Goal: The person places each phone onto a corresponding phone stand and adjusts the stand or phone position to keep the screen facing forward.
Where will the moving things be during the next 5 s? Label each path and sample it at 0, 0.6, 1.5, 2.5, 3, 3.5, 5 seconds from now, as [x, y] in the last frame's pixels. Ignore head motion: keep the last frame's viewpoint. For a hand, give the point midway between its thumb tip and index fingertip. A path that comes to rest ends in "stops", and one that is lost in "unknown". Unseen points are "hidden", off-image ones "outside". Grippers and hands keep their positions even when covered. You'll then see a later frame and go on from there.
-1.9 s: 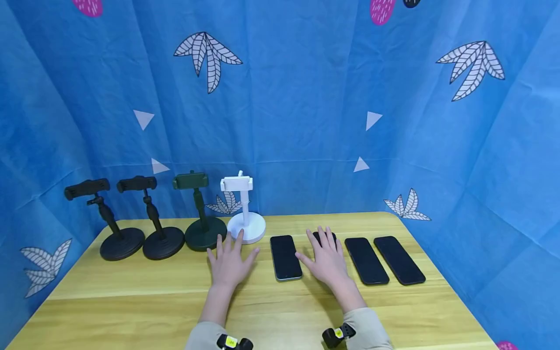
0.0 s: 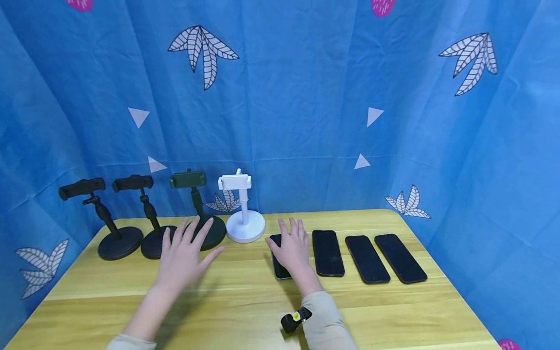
left hand: [221, 234] [197, 232] [157, 219] [118, 204] [105, 196] [94, 192] unknown
right hand: [275, 228] [272, 234] [273, 241] stops

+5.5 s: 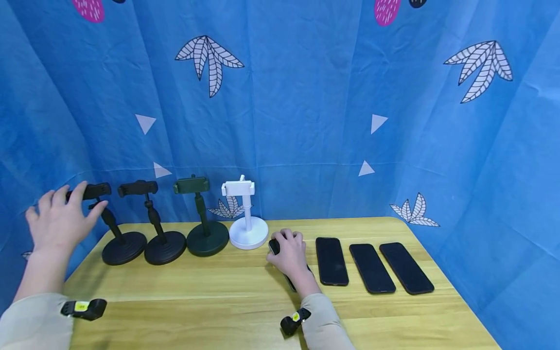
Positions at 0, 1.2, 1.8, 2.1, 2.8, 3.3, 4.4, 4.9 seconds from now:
black smartphone: [286, 266] [283, 264] [283, 263] [283, 263] [280, 263] [275, 263] [258, 257] [246, 254]
left hand: [97, 192] [80, 194] [77, 200] [75, 203] stops
right hand: [273, 244] [273, 239] [272, 239] [271, 239] [270, 238] [264, 238] [246, 232] [233, 231]

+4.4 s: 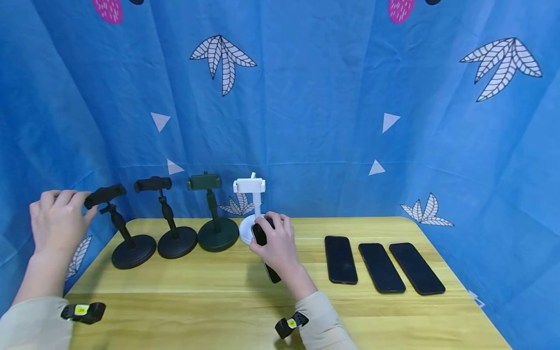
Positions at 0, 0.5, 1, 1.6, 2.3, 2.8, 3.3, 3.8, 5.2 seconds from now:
black smartphone: [269, 254] [256, 251] [246, 247] [236, 241] [219, 232] [209, 229] [197, 226] [182, 223] [145, 214]
right hand: [257, 229] [244, 228] [232, 227] [219, 222] [202, 214] [192, 212] [179, 211] [163, 207] [123, 199]

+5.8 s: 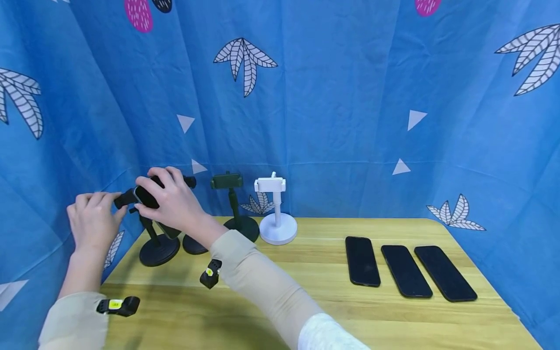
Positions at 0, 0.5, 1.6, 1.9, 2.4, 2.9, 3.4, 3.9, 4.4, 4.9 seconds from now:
black smartphone: [162, 206] [152, 202] [141, 198] [137, 197] [134, 196] [132, 194] stops

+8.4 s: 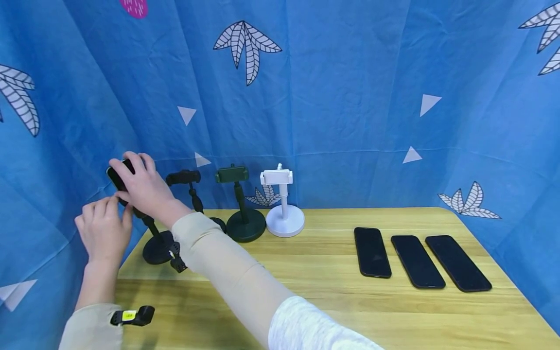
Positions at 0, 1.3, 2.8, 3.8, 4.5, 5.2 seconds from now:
left hand: [126, 199] [125, 200] [118, 196] [117, 197] [117, 200] [136, 206]
right hand: [118, 178] [120, 182] [128, 184] [163, 197] [189, 207] [216, 215]

